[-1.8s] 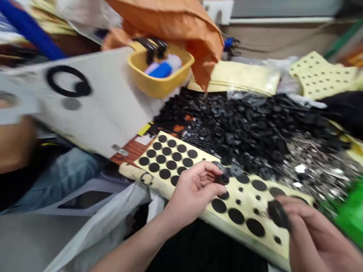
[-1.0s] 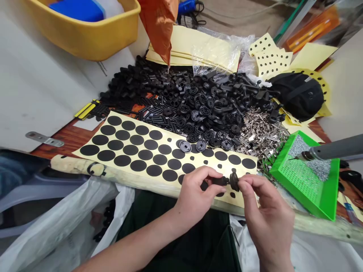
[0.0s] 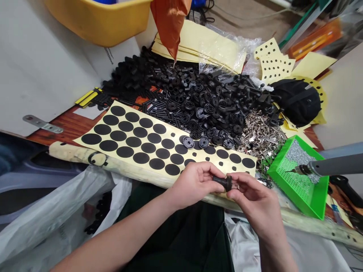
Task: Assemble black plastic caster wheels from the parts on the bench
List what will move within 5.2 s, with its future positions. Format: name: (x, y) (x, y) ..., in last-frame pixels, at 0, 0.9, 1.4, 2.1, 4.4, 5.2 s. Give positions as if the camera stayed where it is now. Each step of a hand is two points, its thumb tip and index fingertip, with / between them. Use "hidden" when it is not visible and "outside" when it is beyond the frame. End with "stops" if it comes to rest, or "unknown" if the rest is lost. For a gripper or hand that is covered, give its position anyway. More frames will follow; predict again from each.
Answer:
black round base with metal tab: (229, 184) (228, 183) (229, 183) (227, 179) (252, 160) (279, 179)
short black plastic stem: (220, 181) (220, 181) (221, 179) (218, 179) (243, 159) (271, 188)
left hand: (225, 190)/(225, 178) (223, 187)/(224, 180) (223, 186)/(225, 178) (220, 184)/(223, 180) (241, 104)/(237, 101) (269, 160)/(258, 151)
right hand: (226, 188)/(230, 177) (233, 179)/(230, 186) (236, 182)/(231, 178) (225, 183)/(225, 179) (261, 158)/(253, 160) (282, 178)/(270, 174)

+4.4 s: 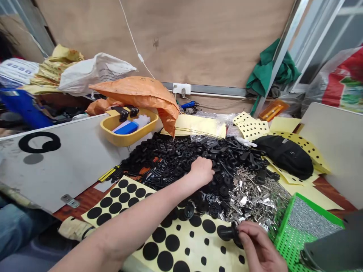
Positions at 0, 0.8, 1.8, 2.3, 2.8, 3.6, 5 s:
black round base with metal tab: (237, 234) (257, 267) outside outside outside outside (207, 256)
short black plastic stem: (226, 233) outside outside hidden hidden outside (200, 253)
black plastic lever arm: hidden (225, 237) outside outside outside outside outside
left hand: (218, 168)/(216, 165) (214, 237)/(217, 223) outside/(212, 266) outside outside outside/(211, 262) (200, 262)/(206, 245)
right hand: (243, 232)/(239, 234) (256, 264)/(250, 257) outside unknown

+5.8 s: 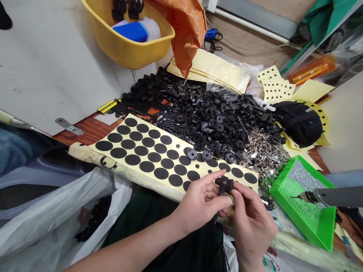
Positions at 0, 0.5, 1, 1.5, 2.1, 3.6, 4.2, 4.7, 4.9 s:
black round base with metal tab: (229, 185) (227, 186) (236, 204) (252, 233) (253, 238) (263, 219) (256, 207) (254, 204) (253, 203)
black plastic lever arm: (220, 197) (220, 197) (226, 207) (239, 227) (245, 233) hidden (244, 228) (244, 224) (243, 224)
gray electric screwdriver: (343, 197) (343, 197) (343, 197) (343, 197) (343, 197) (343, 197) (343, 197) outside outside
left hand: (232, 202)/(226, 172) (232, 202)/(227, 175) (237, 205)/(241, 194) (248, 236)/(259, 223) (254, 243)/(255, 225) (266, 224)/(263, 213) (264, 207)/(250, 203) (259, 202)/(248, 199) (259, 202)/(249, 200)
right hand: (233, 193)/(233, 187) (231, 195)/(231, 190) (243, 208)/(240, 200) (261, 241)/(264, 232) (257, 251)/(270, 239) (269, 226)/(269, 220) (323, 225)/(326, 219) (347, 176)/(354, 169) (361, 198)/outside

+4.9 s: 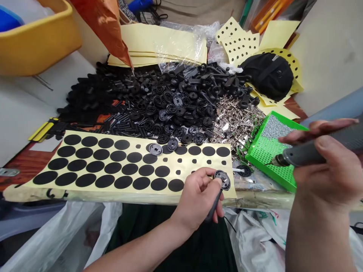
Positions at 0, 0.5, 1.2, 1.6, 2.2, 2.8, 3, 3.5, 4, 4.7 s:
black round base with metal tab: (222, 180) (229, 170) (226, 163) stops
black plastic lever arm: (213, 204) (220, 192) (219, 184) (220, 184) (220, 185) (220, 190) (220, 192) hidden hidden (220, 189)
gray electric screwdriver: (337, 145) hidden outside outside outside hidden hidden hidden hidden outside
left hand: (226, 178)/(220, 177) (234, 167)/(224, 166) (230, 162)/(225, 162) (231, 161)/(225, 162) (231, 162)/(224, 162) (228, 164)/(225, 163) (228, 165)/(225, 163) (229, 165)/(225, 164) (229, 165)/(222, 162) (231, 165)/(223, 161)
right hand: (316, 141)/(338, 130) outside outside outside outside unknown

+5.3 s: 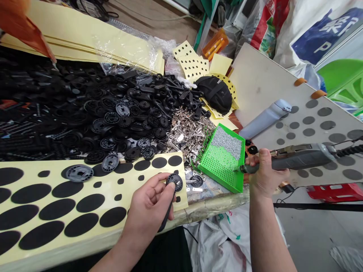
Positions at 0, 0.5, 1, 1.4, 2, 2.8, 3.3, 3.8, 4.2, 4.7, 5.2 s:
black round base with metal tab: (175, 182) (177, 186) (176, 185) (176, 186) (174, 186) (169, 189) (137, 248) (129, 269) outside outside outside
black plastic lever arm: (165, 214) (165, 201) (166, 197) (166, 197) (166, 199) (160, 210) outside outside outside outside hidden
gray electric screwdriver: (294, 159) (275, 172) (235, 170) (230, 169) (231, 164) (267, 161) (222, 148) stops
left hand: (177, 183)/(172, 179) (179, 189)/(179, 182) (177, 187)/(178, 184) (177, 186)/(178, 184) (174, 188)/(177, 183) (172, 215)/(170, 182) outside/(152, 226) outside/(147, 252) outside/(118, 251) outside outside/(131, 227)
right hand: (261, 147)/(266, 159) (291, 155)/(274, 170) (235, 168)/(225, 169) (229, 170)/(218, 168) (182, 153)/(203, 167) (234, 181)/(238, 169) (138, 260)/(139, 234) outside/(108, 264) outside/(121, 248) (135, 234)/(141, 224) (146, 213)/(150, 217)

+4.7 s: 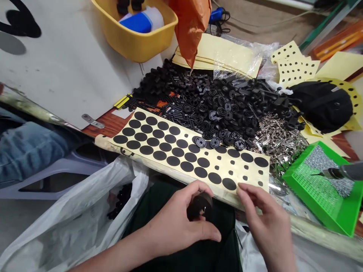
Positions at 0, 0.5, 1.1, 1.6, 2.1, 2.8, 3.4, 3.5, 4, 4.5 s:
black round base with metal tab: (203, 206) (209, 207) (215, 208) (219, 190) (242, 180) stops
black plastic lever arm: (194, 211) hidden hidden hidden (231, 184) stops
round black adhesive pad: (229, 184) (229, 184) (229, 184) (242, 187) (270, 188) (247, 181) stops
left hand: (218, 235)/(212, 198) (213, 209)/(225, 188) (221, 208)/(222, 192) (224, 204)/(228, 183) (246, 191)/(245, 175) (241, 187)/(244, 176) stops
right hand: (236, 193)/(234, 189) (233, 185)/(233, 190) (237, 191)/(234, 198) (252, 194)/(251, 200) (279, 192)/(296, 178) (256, 184)/(267, 172) (255, 183)/(266, 171) (254, 183)/(265, 171) stops

